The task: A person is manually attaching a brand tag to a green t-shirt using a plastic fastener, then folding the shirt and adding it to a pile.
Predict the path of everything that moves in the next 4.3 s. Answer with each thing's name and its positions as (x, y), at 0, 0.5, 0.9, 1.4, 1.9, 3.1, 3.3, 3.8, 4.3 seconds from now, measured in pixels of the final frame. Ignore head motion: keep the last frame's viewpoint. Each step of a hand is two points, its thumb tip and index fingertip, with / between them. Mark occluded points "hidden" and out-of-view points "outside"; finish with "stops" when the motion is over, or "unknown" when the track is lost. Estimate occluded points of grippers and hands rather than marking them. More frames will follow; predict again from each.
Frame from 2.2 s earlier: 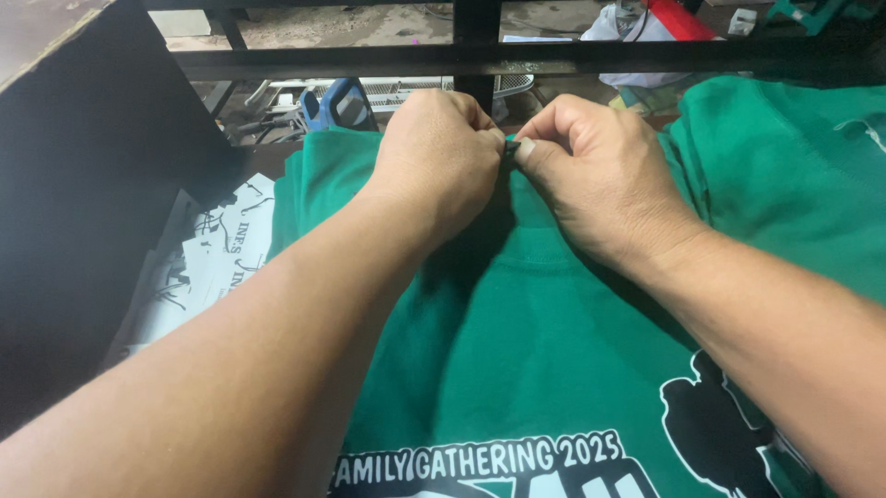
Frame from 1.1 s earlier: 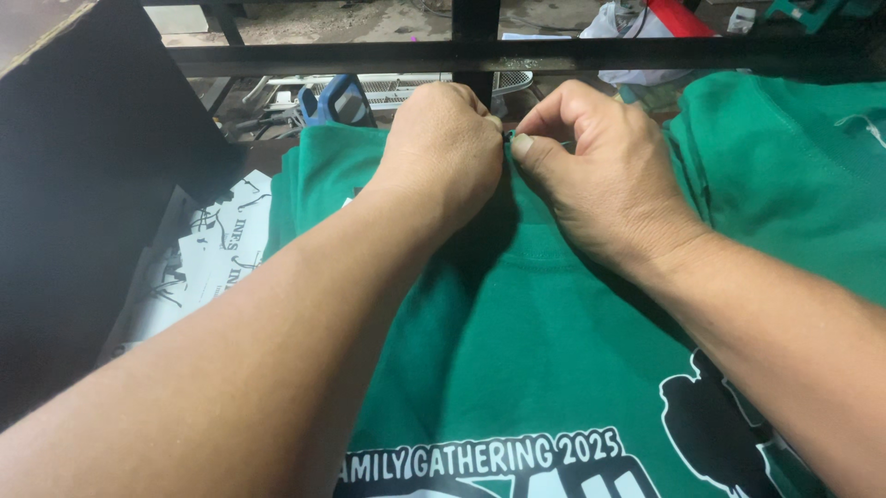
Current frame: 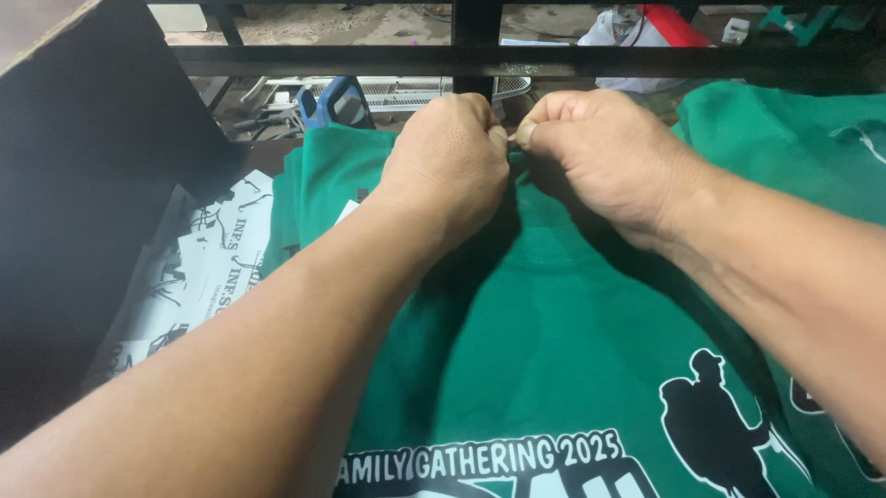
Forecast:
left hand: (491, 132)/(491, 156) (483, 119)/(492, 139) (494, 115)/(488, 146) (488, 131)/(478, 148) (492, 145)/(486, 152) (494, 138)/(496, 156) (468, 146)/(502, 137) (476, 145)/(489, 151) (480, 140)/(474, 153)
right hand: (521, 144)/(526, 152) (532, 141)/(525, 143) (520, 143)/(519, 151) (528, 138)/(521, 147) (531, 135)/(526, 150) (522, 143)/(522, 152) (549, 129)/(526, 132) (533, 144)/(525, 149) (532, 143)/(525, 149)

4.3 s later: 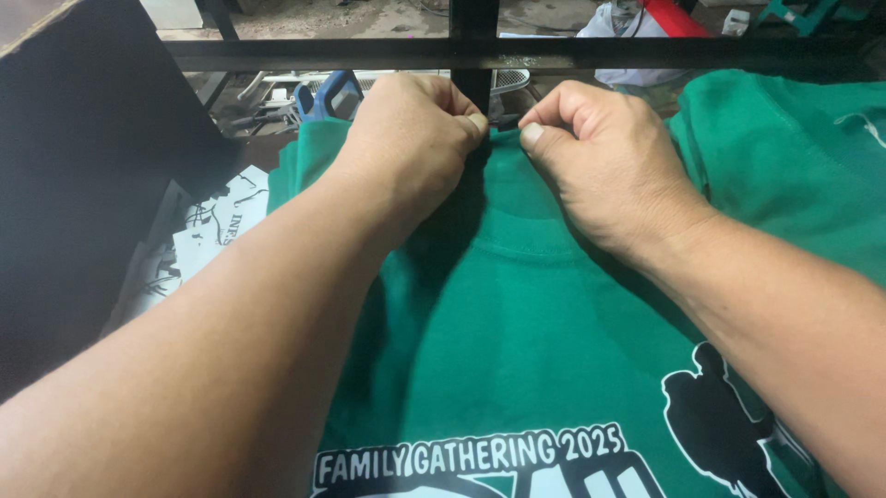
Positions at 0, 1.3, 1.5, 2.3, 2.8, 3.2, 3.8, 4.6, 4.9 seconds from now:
left hand: (478, 131)/(473, 143) (488, 146)/(489, 146) (488, 133)/(488, 142) (496, 104)/(486, 131) (500, 112)/(489, 129) (498, 123)/(495, 141) (498, 118)/(500, 130) (486, 140)/(495, 143) (502, 129)/(494, 146)
right hand: (532, 132)/(524, 139) (532, 131)/(527, 142) (532, 131)/(527, 142) (527, 134)/(524, 141) (531, 130)/(526, 138) (528, 137)/(522, 145) (521, 138)/(522, 137) (512, 135)/(519, 143) (521, 137)/(522, 146)

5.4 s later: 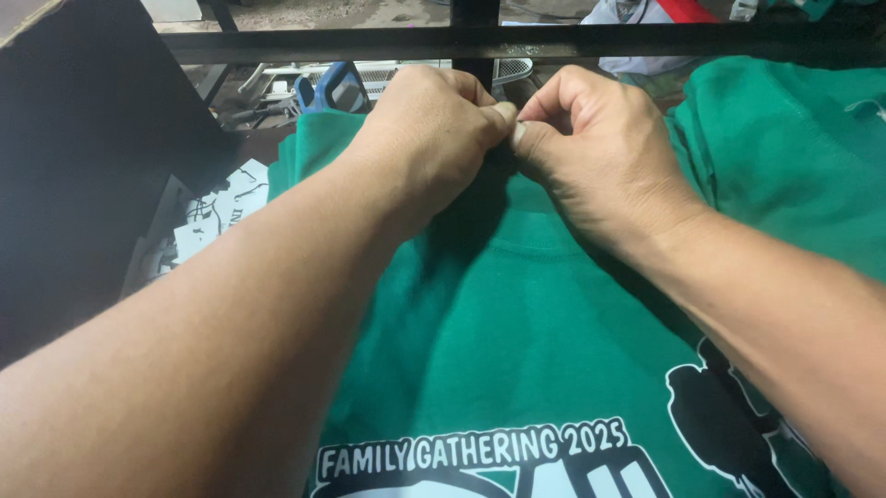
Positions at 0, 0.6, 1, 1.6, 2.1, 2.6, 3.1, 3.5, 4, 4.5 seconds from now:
left hand: (511, 120)/(493, 140) (474, 148)/(480, 161) (470, 132)/(469, 149) (457, 154)/(476, 135) (517, 110)/(493, 141) (471, 134)/(469, 155) (474, 138)/(476, 154) (510, 115)/(499, 139) (503, 114)/(494, 132) (489, 107)/(490, 123)
right hand: (516, 132)/(525, 138) (521, 143)/(531, 141) (514, 141)/(516, 135) (526, 121)/(531, 144) (535, 115)/(533, 138) (541, 108)/(527, 97) (518, 122)/(519, 128) (527, 125)/(525, 133) (533, 121)/(506, 128) (517, 131)/(511, 114)

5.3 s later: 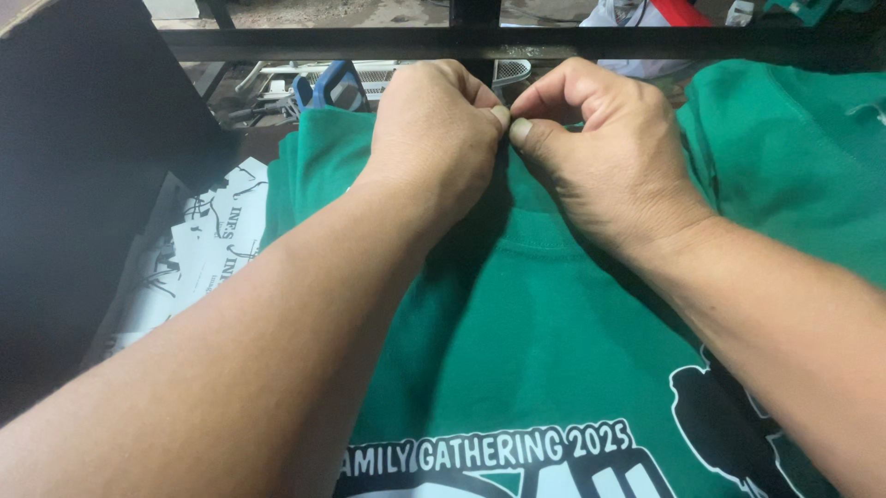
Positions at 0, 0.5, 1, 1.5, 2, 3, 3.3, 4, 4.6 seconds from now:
left hand: (496, 119)/(499, 127) (503, 120)/(506, 115) (500, 105)/(497, 118) (502, 116)/(499, 123) (488, 102)/(502, 104) (496, 111)/(494, 124) (507, 117)/(505, 126) (503, 126)/(502, 138) (507, 121)/(505, 138)
right hand: (518, 126)/(514, 118) (527, 143)/(514, 116) (533, 125)/(521, 116) (520, 127)/(517, 134) (526, 124)/(531, 128) (532, 118)/(534, 135) (532, 116)/(535, 133) (526, 124)/(527, 137) (527, 129)/(526, 139)

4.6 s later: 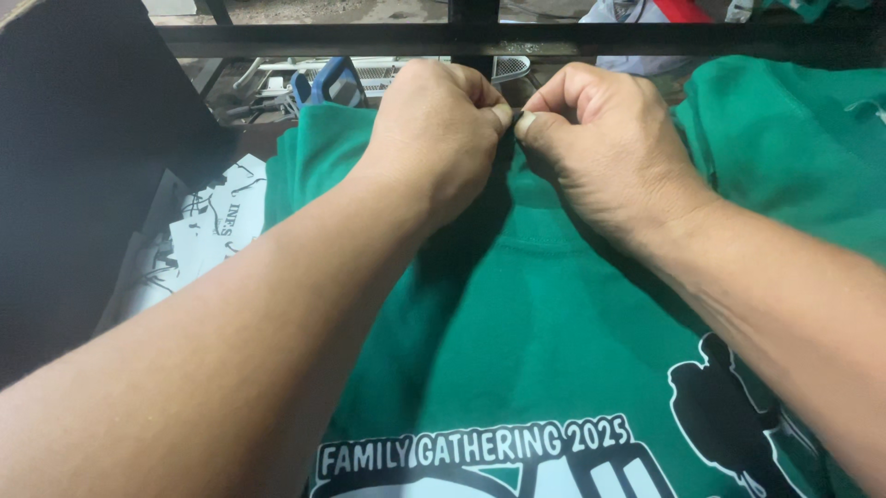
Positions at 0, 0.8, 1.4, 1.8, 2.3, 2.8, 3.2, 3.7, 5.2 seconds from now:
left hand: (507, 116)/(505, 134) (514, 92)/(503, 125) (498, 124)/(503, 131) (506, 97)/(507, 120) (498, 108)/(505, 125) (499, 114)/(503, 132) (502, 110)/(503, 136) (502, 102)/(498, 119) (502, 112)/(492, 127)
right hand: (526, 124)/(525, 135) (528, 117)/(533, 129) (527, 122)/(526, 130) (528, 119)/(530, 112) (524, 120)/(517, 124) (538, 127)/(525, 111) (534, 127)/(515, 107) (522, 121)/(527, 133) (530, 116)/(528, 131)

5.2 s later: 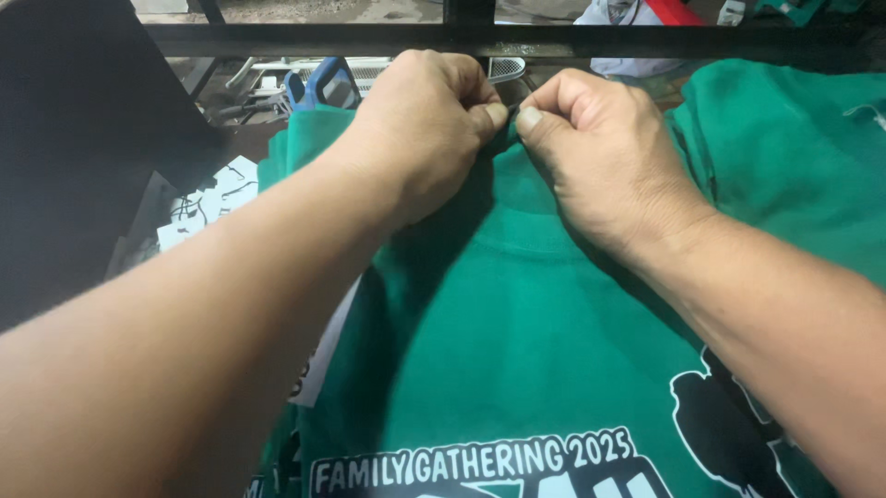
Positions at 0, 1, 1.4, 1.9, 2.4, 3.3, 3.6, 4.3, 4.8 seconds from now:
small black plastic fastener: (514, 111) (516, 129) (517, 126) hidden hidden hidden hidden (521, 114) (519, 119)
left hand: (499, 114)/(489, 130) (505, 125)/(491, 144) (514, 113)/(494, 131) (495, 148)/(486, 148) (487, 133)/(474, 142) (489, 135)/(478, 157) (480, 141)/(474, 162) (478, 136)/(479, 142) (491, 112)/(492, 128)
right hand: (528, 119)/(525, 134) (518, 142)/(526, 148) (508, 144)/(528, 148) (516, 149)/(527, 152) (518, 146)/(530, 148) (528, 122)/(528, 134) (532, 129)/(532, 140) (537, 110)/(540, 128) (534, 135)/(534, 146)

